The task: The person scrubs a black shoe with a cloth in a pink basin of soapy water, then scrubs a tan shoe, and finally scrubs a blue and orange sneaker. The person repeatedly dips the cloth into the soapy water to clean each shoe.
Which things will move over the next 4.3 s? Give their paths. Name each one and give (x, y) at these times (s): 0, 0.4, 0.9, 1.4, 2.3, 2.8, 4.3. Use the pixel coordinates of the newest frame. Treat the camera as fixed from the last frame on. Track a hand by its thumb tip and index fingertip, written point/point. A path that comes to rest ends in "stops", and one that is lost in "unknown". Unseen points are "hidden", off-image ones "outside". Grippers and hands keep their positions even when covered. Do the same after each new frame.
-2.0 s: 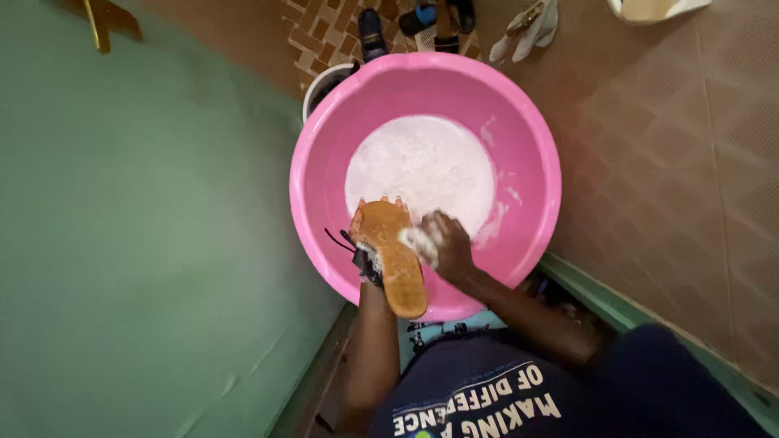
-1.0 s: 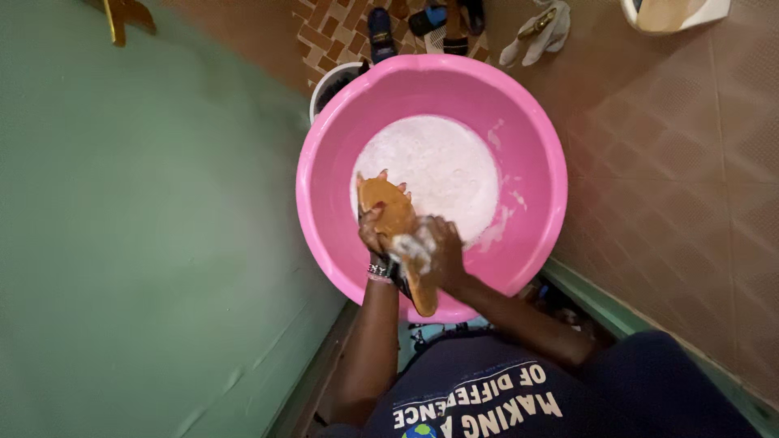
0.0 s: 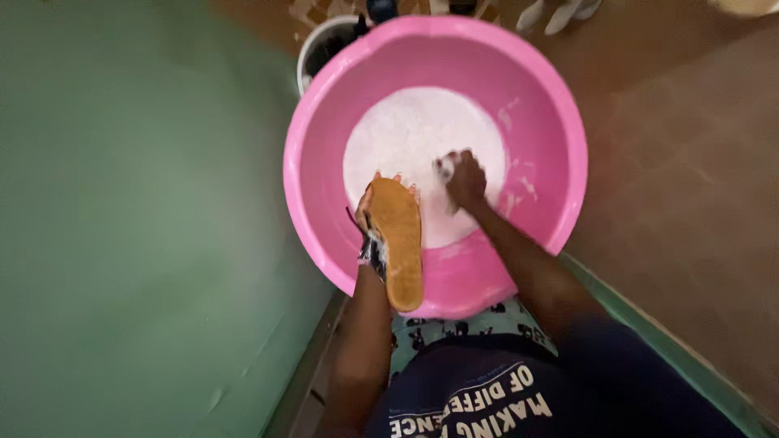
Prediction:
black sandal with tan sole: (397, 241) (391, 255) (393, 240) (411, 259) (408, 255) (411, 247) (384, 243)
grey-beige cleaning cloth: (447, 168) (487, 168) (417, 237) (422, 230) (417, 237) (463, 170) (408, 229)
left hand: (382, 206)/(372, 161) (389, 214)/(382, 193) (394, 197)/(394, 181) (418, 197)/(422, 173) (409, 198)/(418, 172) (405, 195)/(417, 167) (343, 196)/(358, 159)
right hand: (446, 175)/(452, 164) (451, 201)/(461, 176) (409, 240)/(412, 209) (404, 218)/(421, 190) (403, 229)/(414, 204) (430, 161)/(441, 142) (397, 225)/(401, 210)

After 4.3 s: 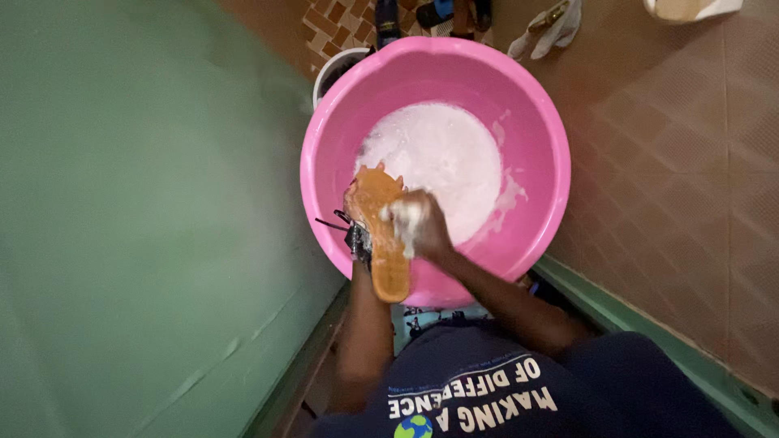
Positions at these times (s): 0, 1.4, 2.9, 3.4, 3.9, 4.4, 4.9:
black sandal with tan sole: (382, 235) (430, 246) (437, 277) (430, 245) (401, 184) (389, 170) (414, 179)
grey-beige cleaning cloth: (405, 221) (442, 211) (411, 208) (455, 195) (419, 180) stops
left hand: (347, 187)/(361, 158) (391, 203)/(409, 190) (434, 210)/(431, 195) (426, 216)/(429, 201) (355, 159)/(382, 135) (337, 168)/(348, 157) (424, 215)/(431, 219)
right hand: (394, 219)/(399, 206) (425, 221)/(429, 204) (415, 218)/(416, 191) (433, 180)/(436, 176) (443, 189)/(430, 185) (425, 223)/(421, 210) (432, 212)/(428, 208)

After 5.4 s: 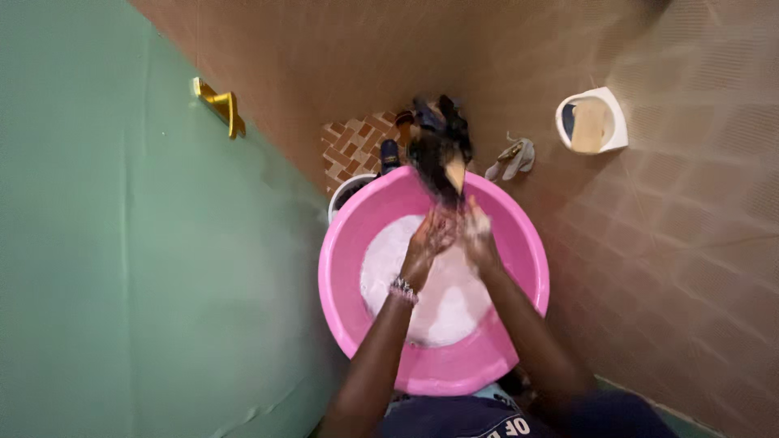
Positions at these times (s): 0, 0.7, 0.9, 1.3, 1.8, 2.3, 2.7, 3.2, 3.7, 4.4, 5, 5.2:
black sandal with tan sole: (438, 165) (454, 142) (454, 142) (454, 142) hidden hidden hidden hidden hidden hidden hidden hidden
grey-beige cleaning cloth: (429, 293) (429, 293) (429, 293) (429, 293) (429, 293) (429, 293) (429, 293) (429, 293) (429, 293) (441, 246) (452, 295) (439, 322)
left hand: (438, 232)/(435, 210) (436, 305)/(447, 307) (438, 318)/(449, 319) (456, 342)/(458, 338) (481, 435)/(481, 417) outside outside outside (485, 393)/(489, 384) (438, 279)/(443, 275) (451, 303)/(453, 303) (442, 300)/(444, 300)
right hand: (469, 212)/(465, 200) (436, 302)/(429, 290) (442, 314)/(434, 302) (463, 345)/(451, 337) (484, 431)/(476, 411) outside outside outside (519, 417)/(511, 395) (445, 261)/(444, 239) (437, 300)/(447, 297) (438, 314)/(434, 312)

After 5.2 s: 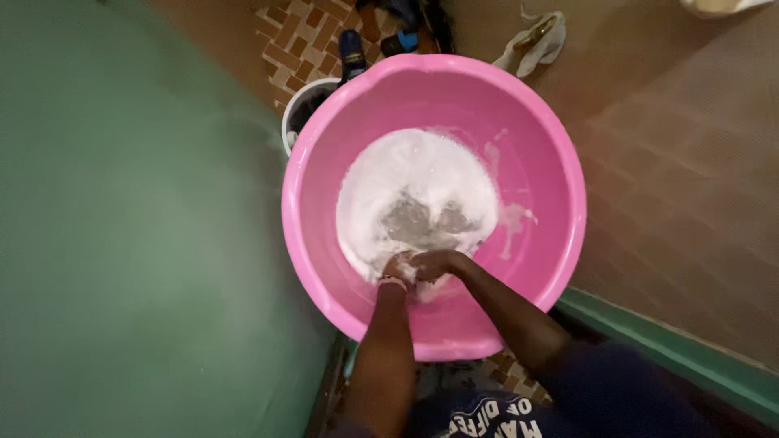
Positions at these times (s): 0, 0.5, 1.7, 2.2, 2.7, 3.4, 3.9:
grey-beige cleaning cloth: (411, 269) (453, 239) (451, 255) (558, 390) (498, 387) (489, 364) (486, 348)
left hand: (414, 244)/(416, 243) (458, 246)/(462, 240) (467, 267)/(446, 261) (582, 426)/(543, 378) (491, 388)/(470, 369) (491, 357)/(477, 339) (482, 359)/(475, 350)
right hand: (410, 263)/(404, 259) (465, 225)/(445, 206) (455, 230)/(451, 232) (566, 366)/(549, 340) (521, 383)/(516, 367) (497, 358)/(491, 352) (488, 337)/(493, 330)

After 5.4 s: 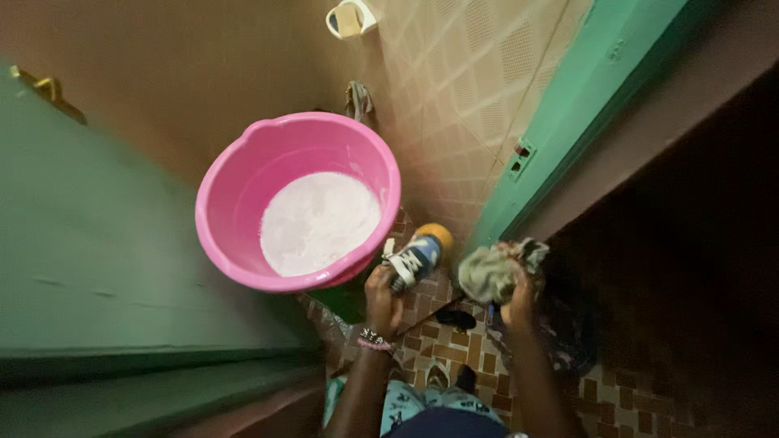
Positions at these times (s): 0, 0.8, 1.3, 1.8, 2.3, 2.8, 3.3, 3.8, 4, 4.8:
grey-beige cleaning cloth: (497, 271) (404, 247) (306, 268) (264, 261) (268, 180) (266, 145) (266, 197) (239, 174) (242, 199) (222, 202)
blue and orange sneaker: (415, 258) (358, 225) (294, 239) (280, 230) (262, 222) (273, 210) (255, 199) (230, 215) (224, 203) (249, 220)
left hand: (389, 268)/(395, 261) (331, 248)/(344, 242) (250, 283)/(276, 259) (263, 242)/(265, 235) (264, 197)/(263, 205) (268, 191)/(255, 191) (267, 199)/(232, 183) (259, 207)/(250, 196) (224, 217)/(214, 199) (216, 208)/(236, 207)
right hand: (510, 263)/(506, 249) (415, 255)/(414, 221) (298, 270)/(306, 234) (252, 273)/(253, 248) (264, 172)/(262, 173) (242, 152)/(254, 137) (249, 207)/(257, 172) (229, 176)/(214, 162) (240, 205)/(228, 186) (213, 205)/(207, 173)

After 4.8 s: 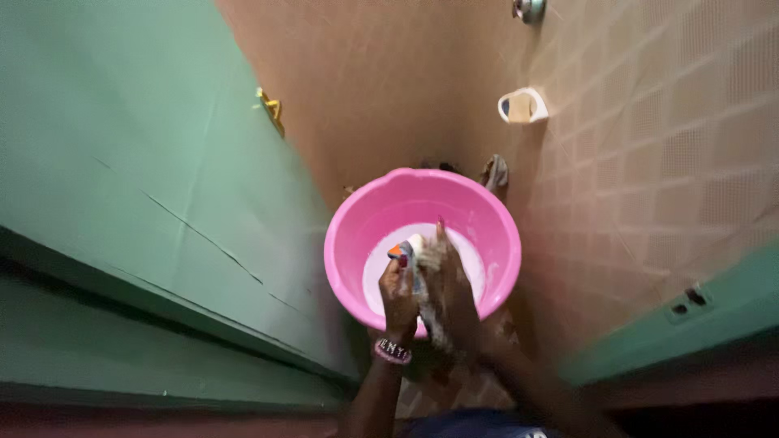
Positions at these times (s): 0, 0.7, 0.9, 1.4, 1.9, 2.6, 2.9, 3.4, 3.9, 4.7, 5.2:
grey-beige cleaning cloth: (431, 268) (431, 263) (424, 322) (430, 319) (435, 279) (444, 282) (471, 274) (459, 284) (452, 298) (476, 262) (463, 290)
blue and orange sneaker: (414, 270) (425, 303) (407, 284) (413, 286) (422, 299) (426, 298) (437, 288) (422, 282) (425, 272) (444, 299) (419, 317)
left hand: (407, 260)/(421, 263) (412, 273)/(424, 285) (390, 269)/(406, 285) (403, 273)/(420, 280) (414, 276)/(436, 279) (429, 281)/(441, 298) (442, 287)/(439, 295) (452, 299)/(446, 307) (433, 295)/(440, 295) (444, 324)/(455, 316) (439, 302)/(451, 289)
right hand: (423, 267)/(427, 237) (430, 268)/(424, 256) (431, 320)/(420, 306) (436, 308)/(425, 291) (430, 276)/(438, 250) (445, 269)/(448, 253) (452, 249)/(443, 239) (456, 265)/(457, 255) (445, 304)/(454, 283) (462, 272)/(470, 242) (442, 306)/(466, 275)

